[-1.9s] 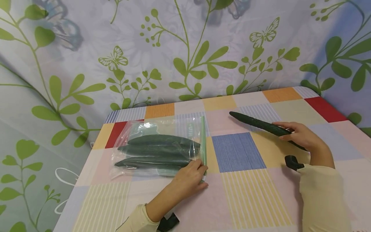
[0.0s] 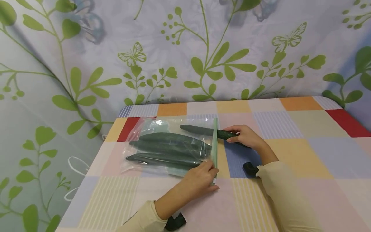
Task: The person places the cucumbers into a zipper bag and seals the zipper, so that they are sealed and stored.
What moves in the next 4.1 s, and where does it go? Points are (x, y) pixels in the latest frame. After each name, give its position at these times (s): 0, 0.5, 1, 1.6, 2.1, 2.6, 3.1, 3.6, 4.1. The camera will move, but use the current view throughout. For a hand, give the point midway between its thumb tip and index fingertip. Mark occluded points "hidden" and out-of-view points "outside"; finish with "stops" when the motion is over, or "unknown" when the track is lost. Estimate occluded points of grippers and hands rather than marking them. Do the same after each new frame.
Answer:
dark green cucumber: (216, 133) (203, 133) (203, 134) (204, 135) (204, 136) (199, 135) (189, 133) (186, 132) (186, 132)
right hand: (228, 136) (216, 135) (217, 137) (227, 136) (237, 142) (231, 139) (220, 136) (219, 137) (223, 138)

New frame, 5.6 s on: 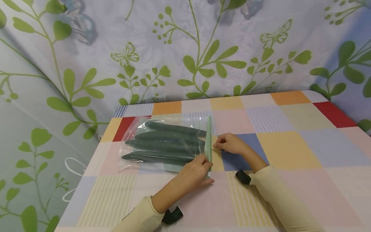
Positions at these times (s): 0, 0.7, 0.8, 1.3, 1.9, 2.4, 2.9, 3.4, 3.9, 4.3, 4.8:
left hand: (215, 174) (212, 171) (209, 171) (212, 185) (215, 179) stops
right hand: (218, 147) (211, 177) (211, 175) (211, 170) (212, 172) (211, 166) (212, 157) (212, 147) (213, 139) (213, 135) (213, 128)

